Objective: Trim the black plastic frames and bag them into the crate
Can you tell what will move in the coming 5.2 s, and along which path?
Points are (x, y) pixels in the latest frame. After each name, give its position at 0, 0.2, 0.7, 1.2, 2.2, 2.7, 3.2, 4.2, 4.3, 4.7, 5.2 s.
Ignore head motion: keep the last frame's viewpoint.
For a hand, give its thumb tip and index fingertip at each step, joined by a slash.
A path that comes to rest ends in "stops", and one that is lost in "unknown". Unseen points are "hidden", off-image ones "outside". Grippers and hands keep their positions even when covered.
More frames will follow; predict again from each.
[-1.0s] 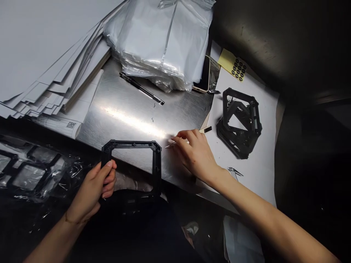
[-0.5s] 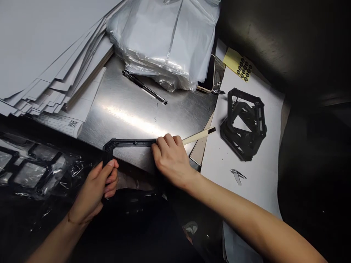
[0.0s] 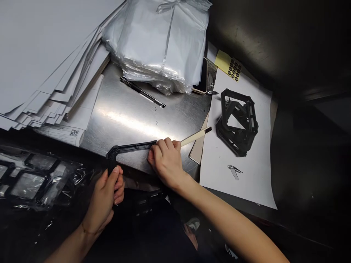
black plastic frame: (137, 175) (137, 176) (136, 177) (137, 178) (138, 186) hidden hidden (173, 83) (160, 96) (206, 94) (173, 115)
clear plastic bag: hidden hidden hidden hidden hidden (167, 12) (172, 34) (209, 51) (214, 66) (219, 72) outside
left hand: (120, 166)/(123, 173) (119, 168)/(122, 174) (118, 168)/(123, 174) (117, 170)/(122, 176) (77, 173)/(99, 157) unknown
right hand: (152, 151)/(152, 155) (146, 226)/(148, 225) (151, 149)/(150, 154) (148, 203)/(150, 201) (218, 250)/(178, 228) (174, 43)/(172, 46) (184, 58)/(177, 73) outside/(258, 2) (272, 2)/(254, 10) outside unknown

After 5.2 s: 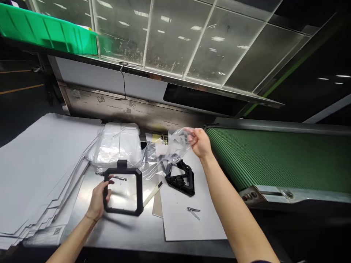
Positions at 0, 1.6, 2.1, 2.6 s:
black plastic frame: (123, 190) outside hidden outside
clear plastic bag: (173, 146) outside hidden outside
clear plastic bag: (154, 161) (157, 169) stops
right hand: (195, 128)/(196, 133) outside unknown

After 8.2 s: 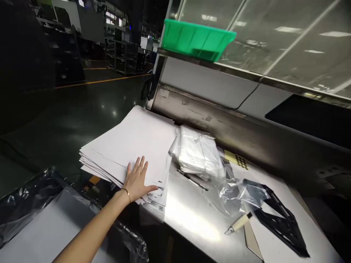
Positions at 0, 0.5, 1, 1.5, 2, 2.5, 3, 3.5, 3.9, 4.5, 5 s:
stack of large white paper sheets: (132, 148) (144, 145) (141, 144) (143, 139) (144, 145) (142, 144) stops
left hand: (155, 190)/(147, 165) (137, 160)/(135, 160) (150, 173)/(150, 164) (145, 154)/(147, 145) (147, 169)/(148, 162) (141, 165)/(144, 162) (140, 172)/(145, 163) (145, 179)/(148, 171) (146, 173)/(146, 171) (145, 167)/(147, 158) (151, 178)/(151, 174)

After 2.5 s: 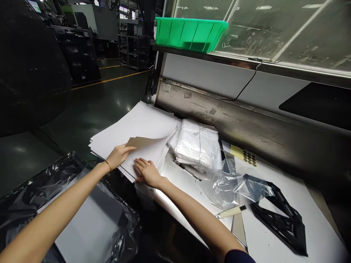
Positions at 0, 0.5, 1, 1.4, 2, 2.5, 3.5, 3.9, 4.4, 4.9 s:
black pen: (188, 171) (188, 171) (188, 171) (188, 171) (188, 171) (188, 171) (178, 166) (160, 168) (167, 175) (152, 171)
left hand: (133, 150)/(136, 148) (132, 155)/(137, 149) (137, 162)/(140, 156) (139, 158)/(139, 157) (137, 152)/(140, 145) (142, 162)/(143, 158) (137, 154)/(143, 150) (145, 163)/(148, 159) (145, 165)/(147, 162) (143, 160)/(145, 157)
right hand: (134, 176)/(134, 168) (142, 162)/(143, 153) (146, 161)/(145, 161) (149, 151)/(149, 152) (145, 172)/(142, 169) (145, 160)/(144, 158) (176, 171)/(177, 169) (159, 163)/(152, 164) (163, 163)/(160, 169) (142, 165)/(143, 170)

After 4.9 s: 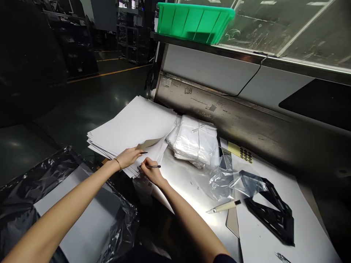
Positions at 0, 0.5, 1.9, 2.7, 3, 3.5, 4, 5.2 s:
black plastic frame: (267, 200) (267, 200) (306, 211) outside outside outside outside outside
metal nail clipper: (284, 258) (284, 258) (284, 258) (284, 258) (288, 262) outside outside outside
black pen: (151, 167) (173, 167) hidden (172, 165) stops
stack of large white paper sheets: (133, 129) (131, 130) (170, 145) stops
right hand: (140, 161)/(142, 165) (159, 157)/(158, 164) (284, 215)/(283, 207) outside outside outside outside outside

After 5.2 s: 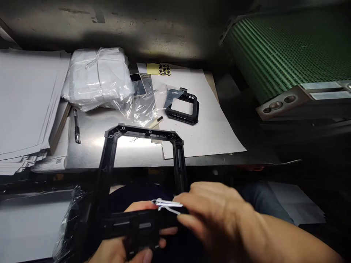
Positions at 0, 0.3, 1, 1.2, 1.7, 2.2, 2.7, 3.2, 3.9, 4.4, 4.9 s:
black plastic frame: (143, 184) (144, 188) (141, 189) (142, 189) (137, 187) (117, 183) (109, 172) stops
cream-handled craft knife: (152, 124) (152, 124) (152, 124) (152, 124) (152, 124) (152, 124) (140, 127) (129, 127) (112, 140) (101, 144) (102, 143)
metal nail clipper: (167, 205) (165, 218) (163, 211) (158, 218) (160, 212) (181, 133) stops
left hand: (154, 244)/(155, 205) (153, 253)/(152, 209) (154, 252)/(158, 201) (154, 254)/(153, 197) (146, 241)/(150, 206) (120, 217)/(125, 197) (108, 185)/(113, 183) (109, 181)/(115, 180) (110, 180)/(110, 180) (108, 178)/(108, 184) (107, 178)/(108, 186)
right hand: (187, 215)/(178, 212) (179, 231)/(176, 223) (178, 222)/(171, 213) (170, 233)/(161, 220) (179, 207)/(166, 201) (182, 134)/(182, 132) (142, 132)/(137, 133) (145, 128)/(141, 120) (124, 144)/(126, 143) (119, 146)/(113, 145) (120, 143)/(114, 143)

